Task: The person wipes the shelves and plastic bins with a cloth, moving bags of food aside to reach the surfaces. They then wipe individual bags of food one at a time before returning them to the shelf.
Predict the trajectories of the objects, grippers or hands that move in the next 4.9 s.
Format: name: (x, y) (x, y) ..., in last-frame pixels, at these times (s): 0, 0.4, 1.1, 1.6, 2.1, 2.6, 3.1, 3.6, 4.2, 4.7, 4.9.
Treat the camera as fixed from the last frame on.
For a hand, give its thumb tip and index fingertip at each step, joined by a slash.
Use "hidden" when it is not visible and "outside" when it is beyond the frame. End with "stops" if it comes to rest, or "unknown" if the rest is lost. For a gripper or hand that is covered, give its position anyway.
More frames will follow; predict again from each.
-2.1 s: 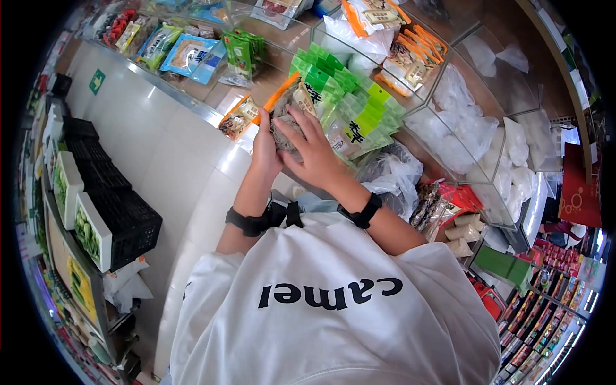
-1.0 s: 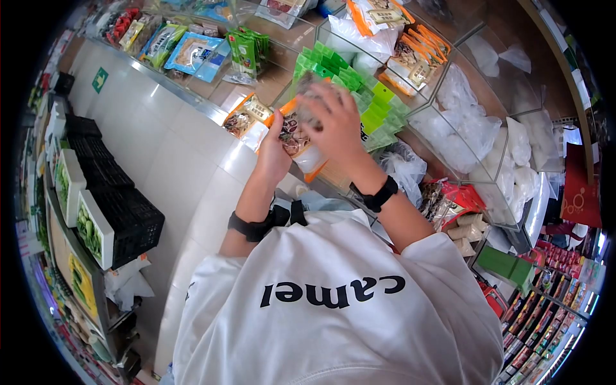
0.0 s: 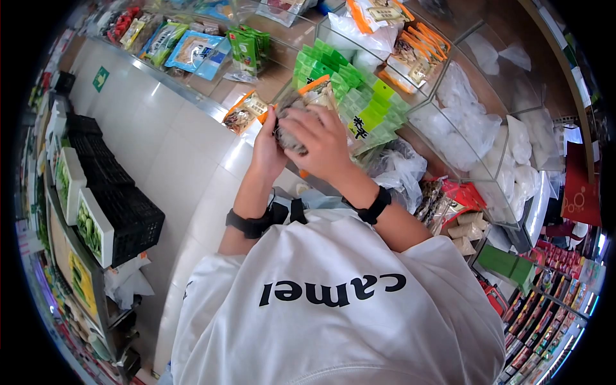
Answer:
grey cloth: (291, 133) (313, 110) (284, 133) (338, 122) (358, 115) (300, 131) (345, 142) (335, 136) (323, 123) (310, 144) (332, 131)
orange-edged bag of dried food: (308, 108) (294, 127) (305, 106) (300, 126) (311, 123) (305, 109) (288, 110) (285, 112) (292, 92) (286, 95) (280, 95)
left hand: (268, 104)/(291, 101) (268, 109)/(287, 105) (264, 107)/(285, 104) (270, 101)/(288, 102) (278, 111)/(294, 109) (281, 105)/(306, 106) (260, 105)/(284, 101) (255, 110)/(280, 102) (283, 109)/(294, 99) (272, 107)/(293, 106) (267, 106)/(285, 102)
right hand: (294, 140)/(291, 115) (307, 128)/(308, 104) (290, 150)/(282, 115) (334, 126)/(330, 99) (347, 108)/(342, 100) (304, 149)/(297, 118) (345, 156)/(336, 131) (334, 150)/(329, 125) (314, 130)/(325, 101) (317, 157)/(302, 146) (336, 144)/(322, 132)

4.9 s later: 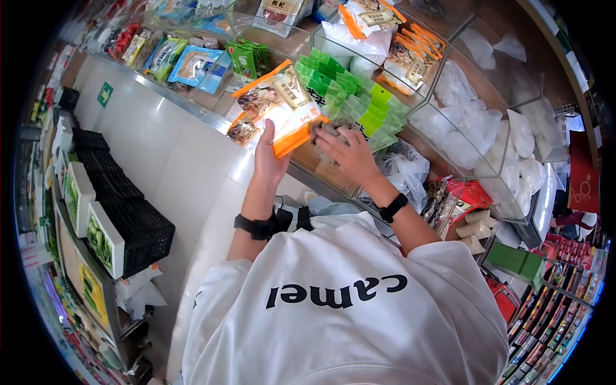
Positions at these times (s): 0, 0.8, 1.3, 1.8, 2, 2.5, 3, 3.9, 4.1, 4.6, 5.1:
grey cloth: (331, 138) (344, 123) (323, 128) (337, 155) (335, 158) (345, 147) (245, 118) (255, 177) (274, 163) (298, 126) (312, 129)
orange-edged bag of dried food: (279, 106) (266, 105) (273, 110) (238, 119) (257, 125) stops
left hand: (266, 118)/(283, 112) (265, 119)/(271, 112) (274, 128)/(273, 118) (240, 133)/(235, 128) (252, 137)/(247, 130) (256, 139)/(237, 125) (228, 146)/(242, 150) (221, 145)/(241, 150) (214, 146)/(237, 150) (281, 128)/(285, 115) (307, 138)/(310, 135)
right hand: (335, 151)/(321, 139) (345, 130)/(349, 103) (320, 138)/(324, 116) (336, 161)/(335, 140) (337, 165)/(335, 144) (343, 158)/(343, 139) (247, 128)/(245, 108) (261, 181)/(256, 173) (278, 169)/(273, 158) (308, 124)/(310, 105) (321, 132)/(326, 114)

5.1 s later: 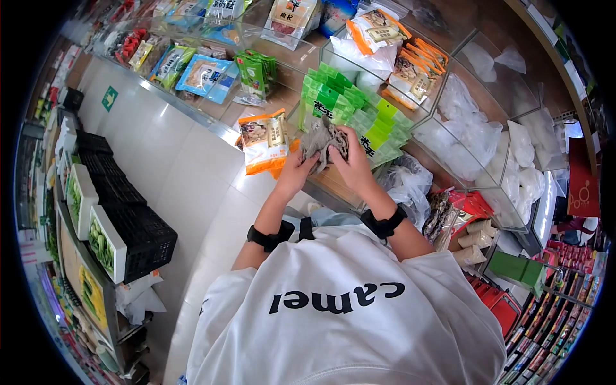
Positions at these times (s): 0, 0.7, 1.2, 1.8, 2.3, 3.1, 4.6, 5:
grey cloth: (322, 143) (379, 105) (419, 87) (425, 63) (447, 63) (354, 144) (330, 134) (335, 128)
orange-edged bag of dried food: (410, 83) (410, 83) (410, 83) (414, 68) (416, 58) (328, 159) (314, 146) (315, 138)
left hand: (317, 151)/(320, 149) (308, 127)/(333, 132) (278, 132)/(295, 126) (263, 142)/(278, 135) (291, 124)/(300, 115) (305, 132)/(312, 139) (292, 127)/(314, 122) (291, 117)/(317, 115)
right hand: (332, 146)/(336, 129) (371, 109)/(383, 93) (415, 79)/(421, 65) (419, 63)/(427, 60) (438, 62)/(445, 42) (353, 150)/(350, 131) (329, 149)/(328, 125) (332, 143)/(332, 118)

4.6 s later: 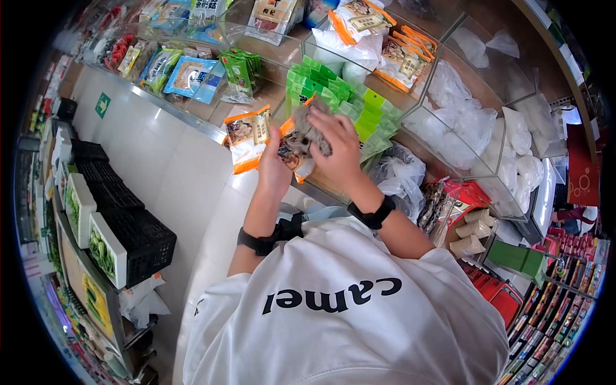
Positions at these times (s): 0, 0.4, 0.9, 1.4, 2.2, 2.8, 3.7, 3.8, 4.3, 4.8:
grey cloth: (311, 129) (314, 122) (309, 133) (308, 130) (330, 126) (354, 104) (342, 147) (349, 123) (309, 161) (333, 154)
orange-edged bag of dried food: (296, 141) (296, 133) (298, 123) (309, 116) (306, 135) (306, 139) (287, 134) (291, 136) (303, 134) (306, 148)
left hand: (271, 124)/(295, 117) (269, 114)/(297, 110) (266, 112)/(295, 105) (271, 107)/(301, 96) (269, 114)/(299, 105) (272, 119)/(302, 113) (254, 118)/(283, 105) (259, 118)/(289, 105) (268, 119)/(302, 108) (272, 116)/(308, 115)
right hand: (311, 144)/(308, 120) (313, 138)/(311, 112) (313, 146)/(310, 119) (313, 145)/(310, 115) (330, 134)/(333, 107) (355, 108)/(363, 83) (340, 160)/(330, 141) (344, 138)/(345, 110) (318, 174)/(307, 151) (326, 155)/(331, 125)

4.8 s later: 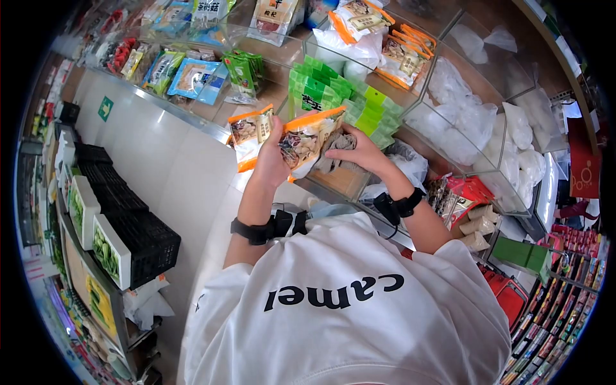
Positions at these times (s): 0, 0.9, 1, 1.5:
grey cloth: (336, 150) (299, 132) (292, 145) (344, 103)
orange-edged bag of dried food: (309, 141) (280, 106) (280, 108) (273, 115)
left hand: (275, 112)/(311, 111) (273, 118)/(298, 115) (262, 120)/(298, 117) (259, 117)/(286, 111)
right hand: (329, 150)/(333, 122) (299, 149)/(297, 113) (297, 166)/(287, 135) (337, 108)/(350, 77)

